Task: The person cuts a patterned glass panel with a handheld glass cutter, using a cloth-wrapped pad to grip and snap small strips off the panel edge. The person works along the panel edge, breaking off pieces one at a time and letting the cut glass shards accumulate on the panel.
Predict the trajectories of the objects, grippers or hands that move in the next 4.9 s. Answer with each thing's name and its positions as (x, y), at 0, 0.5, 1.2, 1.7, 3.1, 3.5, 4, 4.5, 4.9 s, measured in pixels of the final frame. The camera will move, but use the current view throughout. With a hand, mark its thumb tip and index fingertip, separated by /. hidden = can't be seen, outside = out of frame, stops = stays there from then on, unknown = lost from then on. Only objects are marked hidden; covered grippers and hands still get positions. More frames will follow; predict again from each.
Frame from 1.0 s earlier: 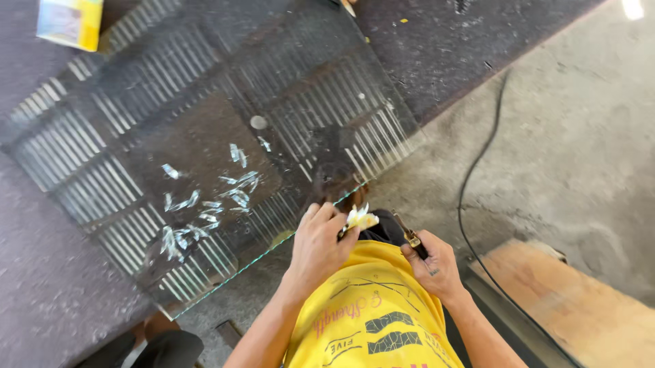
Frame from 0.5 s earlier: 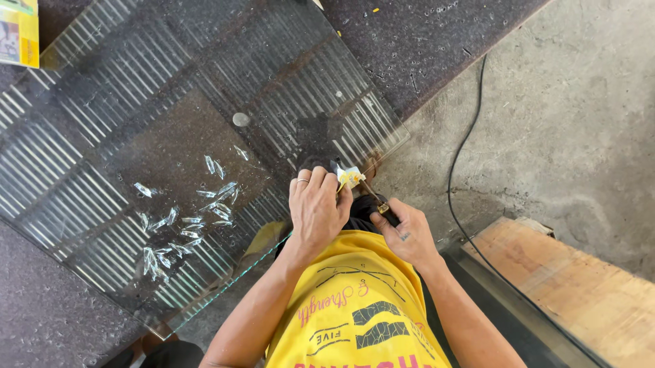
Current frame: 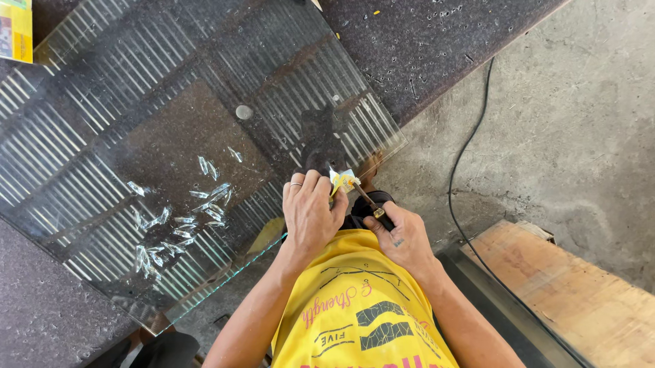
yellow and white folded pad: (342, 181) (343, 181) (343, 217) (246, 208) (347, 176) (347, 175) (347, 176) (342, 214) (294, 213)
metal pliers with dark handles: (376, 209) (375, 207) (385, 240) (333, 222) (375, 204) (377, 204) (375, 202) (384, 229) (378, 219)
left hand: (340, 190)/(329, 196) (340, 189)/(327, 195) (341, 230)/(333, 226) (260, 215)/(262, 209) (346, 183)/(333, 191) (346, 181)/(333, 190) (347, 182)/(333, 190) (342, 225)/(336, 223) (305, 222)/(305, 214)
right hand: (366, 220)/(372, 212) (368, 214)/(372, 208) (373, 253)/(390, 240) (333, 239)/(337, 222) (370, 216)/(382, 216) (368, 215)/(381, 212) (368, 209)/(375, 204) (377, 247)/(395, 237) (376, 233)/(377, 217)

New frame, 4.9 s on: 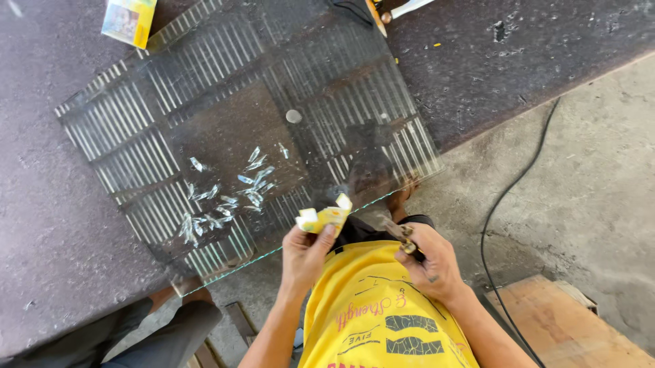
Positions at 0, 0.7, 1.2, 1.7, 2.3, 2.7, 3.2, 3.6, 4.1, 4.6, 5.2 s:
yellow and white folded pad: (324, 217) (391, 190) (391, 189) (391, 188) (334, 210) (378, 227) (398, 186) (398, 185) (399, 183) (379, 216) (363, 224)
metal pliers with dark handles: (403, 239) (414, 224) (416, 223) (414, 222) (384, 238) (440, 247) (421, 217) (423, 217) (416, 215) (419, 243) (433, 237)
left hand: (333, 227)/(334, 220) (387, 196)/(375, 199) (387, 195)/(376, 196) (387, 195)/(376, 197) (336, 222)/(335, 218) (373, 237)/(364, 233) (393, 191)/(383, 192) (393, 191)/(383, 192) (394, 190)/(384, 191) (379, 225)/(368, 223) (360, 234)/(355, 227)
right hand: (398, 253)/(403, 238) (407, 233)/(419, 236) (406, 232)/(414, 231) (406, 227)/(412, 224) (380, 256)/(402, 252) (429, 258)/(443, 257) (412, 228)/(424, 232) (410, 224)/(427, 220) (410, 223)/(417, 222) (409, 257)/(429, 246) (426, 250)/(433, 244)

